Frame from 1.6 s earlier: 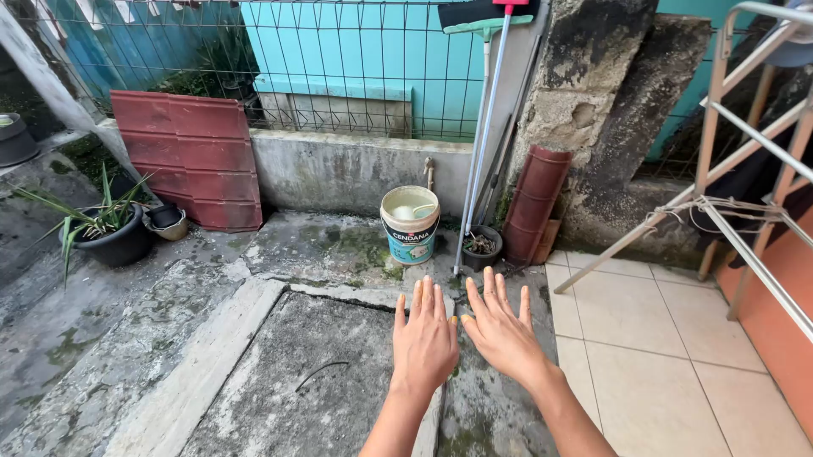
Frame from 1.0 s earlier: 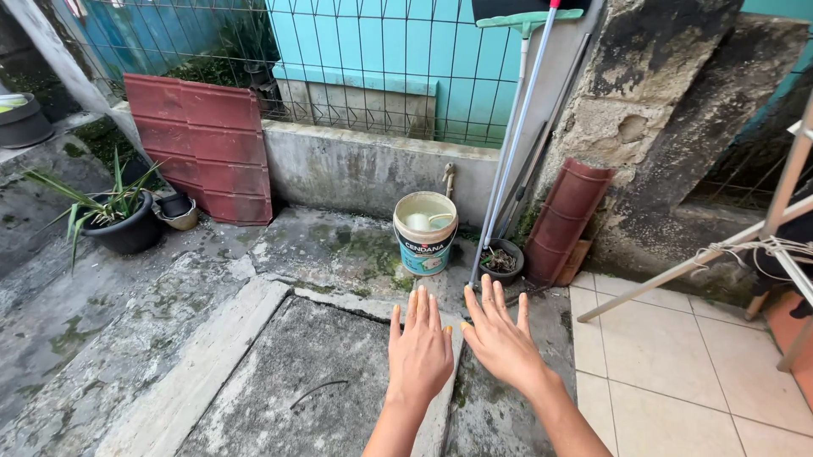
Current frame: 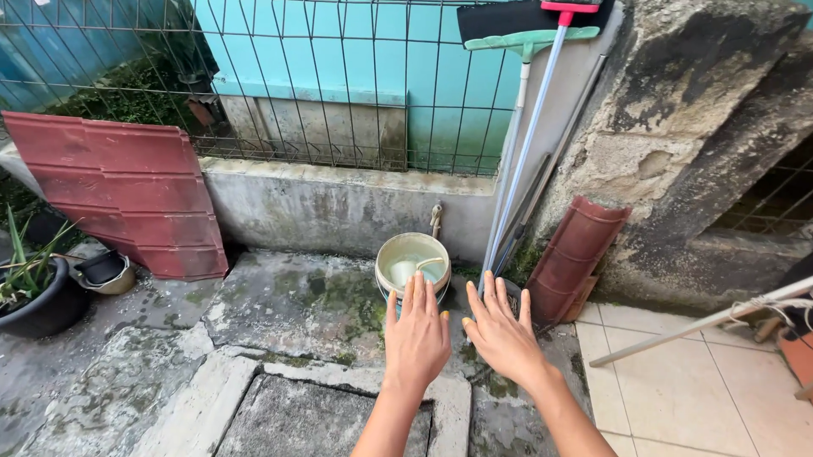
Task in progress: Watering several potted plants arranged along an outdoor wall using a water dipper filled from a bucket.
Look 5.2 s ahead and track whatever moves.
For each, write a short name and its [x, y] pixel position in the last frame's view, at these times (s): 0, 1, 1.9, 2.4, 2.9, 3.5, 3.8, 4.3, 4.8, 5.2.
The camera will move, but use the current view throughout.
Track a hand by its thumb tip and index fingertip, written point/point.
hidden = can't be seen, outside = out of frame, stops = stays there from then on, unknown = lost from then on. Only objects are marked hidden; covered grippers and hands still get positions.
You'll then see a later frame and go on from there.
pale yellow plastic water dipper: [405, 270] [405, 270] [405, 270] [405, 270] [405, 270] [381, 276] [379, 278] [375, 264] [392, 279] [375, 255]
left hand: [445, 314]/[425, 280] [391, 224]/[380, 202] [379, 190]/[372, 174] [372, 197]/[365, 183] [364, 205]/[355, 192] [350, 218]/[339, 205] [348, 213]/[337, 201] [348, 209]/[339, 196] [342, 199]/[333, 187] [321, 199]/[311, 187]
right hand: [466, 321]/[474, 282] [421, 233]/[430, 210] [410, 223]/[417, 209] [413, 260]/[416, 251] [412, 272]/[413, 264] [418, 285]/[415, 283] [401, 297]/[411, 299] [385, 295]/[390, 299] [401, 317]/[400, 312] [386, 299]/[390, 295]

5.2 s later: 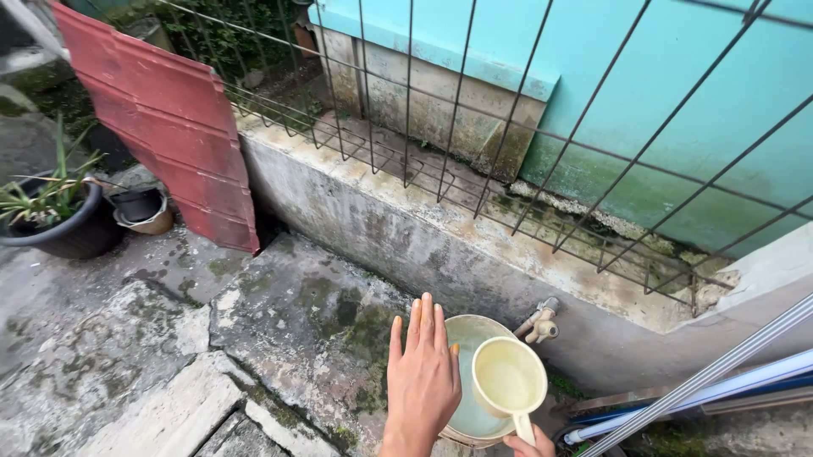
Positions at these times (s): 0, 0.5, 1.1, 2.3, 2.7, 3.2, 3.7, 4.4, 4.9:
pale yellow plastic water dipper: [509, 380] [451, 312] [381, 253] [174, 215] [118, 222] [65, 221] outside outside outside
left hand: [455, 348]/[432, 306] [346, 325]/[309, 296] [190, 334]/[137, 317] outside outside outside outside outside unknown
right hand: [508, 437]/[511, 425] [471, 362]/[470, 347] [411, 293]/[414, 283] [224, 242]/[231, 229] [171, 246]/[173, 235] [124, 244]/[128, 233] [3, 250]/[3, 240] outside outside

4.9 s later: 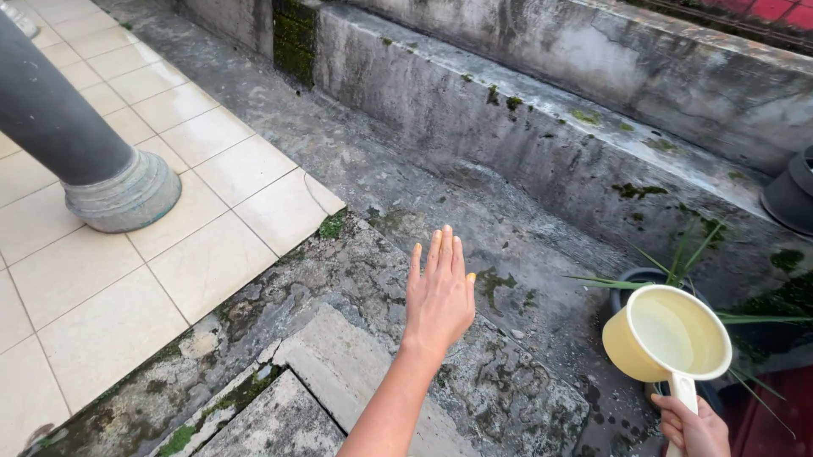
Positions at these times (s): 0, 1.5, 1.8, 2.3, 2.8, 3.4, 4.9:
pale yellow plastic water dipper: [667, 336] [419, 86] [401, 69] [391, 48] [375, 27] outside outside
left hand: [471, 276]/[454, 237] [359, 96]/[339, 73] [358, 76]/[338, 56] [338, 43]/[320, 26] [309, 35]/[290, 19] [293, 2]/outside outside
right hand: [657, 399]/[668, 394] [433, 119]/[439, 117] [418, 100]/[426, 96] [408, 77]/[413, 74] [391, 53]/[393, 51] [366, 22]/[369, 21] outside

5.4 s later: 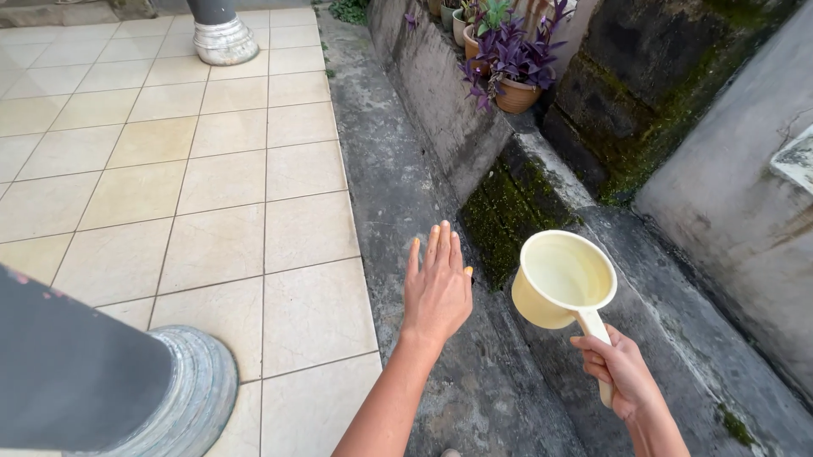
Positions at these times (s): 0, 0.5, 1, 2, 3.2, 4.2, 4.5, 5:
pale yellow plastic water dipper: [564, 279] [547, 201] [498, 124] [464, 33] outside outside outside outside
left hand: [466, 269]/[450, 232] [455, 206]/[439, 175] [423, 108]/[412, 85] [395, 25]/[387, 9] outside outside outside outside
right hand: [576, 338]/[581, 330] [560, 250]/[567, 245] [507, 158]/[513, 156] [467, 56]/[472, 58] outside outside outside outside

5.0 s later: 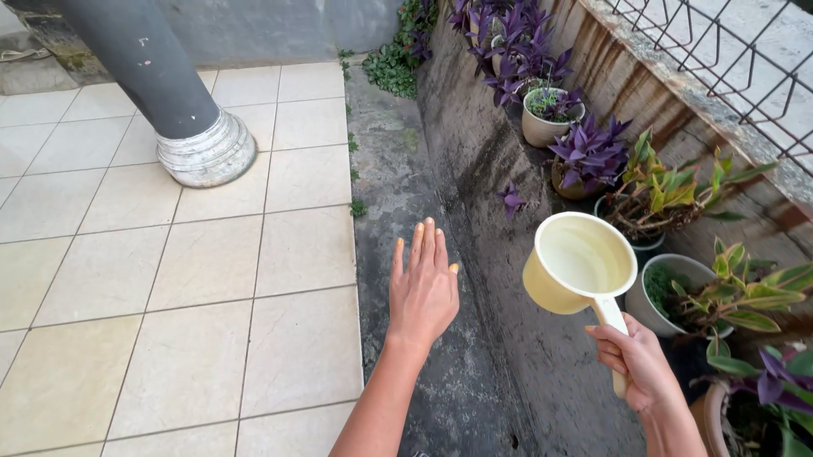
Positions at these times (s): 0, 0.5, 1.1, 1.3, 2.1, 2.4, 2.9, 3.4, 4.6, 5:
pale yellow plastic water dipper: [579, 263] [531, 164] [486, 81] [479, 70] outside outside outside outside outside outside
left hand: [453, 268]/[435, 229] [431, 157]/[416, 129] [396, 66]/[387, 45] [390, 50]/[382, 29] outside outside outside outside outside outside
right hand: [591, 329]/[600, 321] [541, 212]/[549, 208] [489, 115]/[496, 115] [480, 100]/[486, 102] [460, 22]/[466, 22] outside outside outside outside outside

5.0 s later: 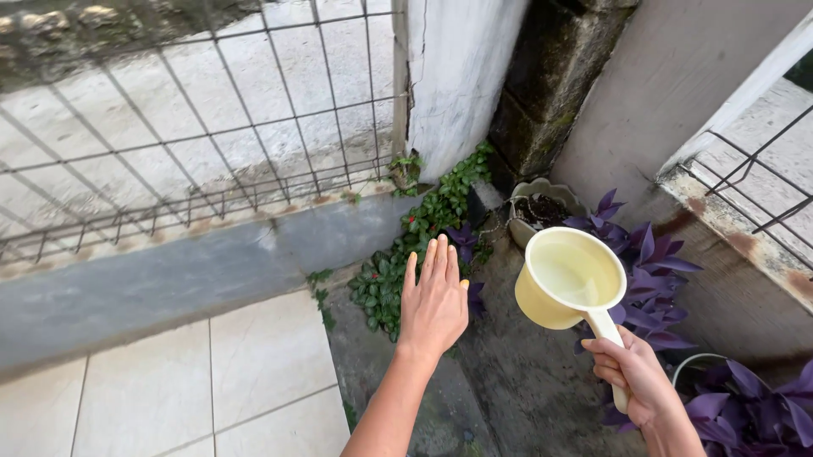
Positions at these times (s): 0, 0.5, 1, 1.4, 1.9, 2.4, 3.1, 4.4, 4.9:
pale yellow plastic water dipper: [570, 278] [546, 237] [546, 200] [537, 177] [509, 153] [499, 146] [487, 156] [509, 164] [521, 158]
left hand: [463, 282]/[448, 246] [445, 194]/[439, 161] [486, 158]/[480, 127] [476, 129]/[470, 101] [459, 101]/[455, 77] [454, 94]/[451, 72] [454, 94]/[451, 72] [459, 91]/[458, 67] [466, 86]/[465, 63]
right hand: [589, 342]/[594, 331] [546, 290]/[554, 285] [550, 245]/[557, 243] [543, 213]/[549, 213] [518, 170]/[523, 172] [508, 148]/[504, 153] [496, 158]/[496, 162] [514, 163]/[510, 167] [530, 153]/[526, 157]

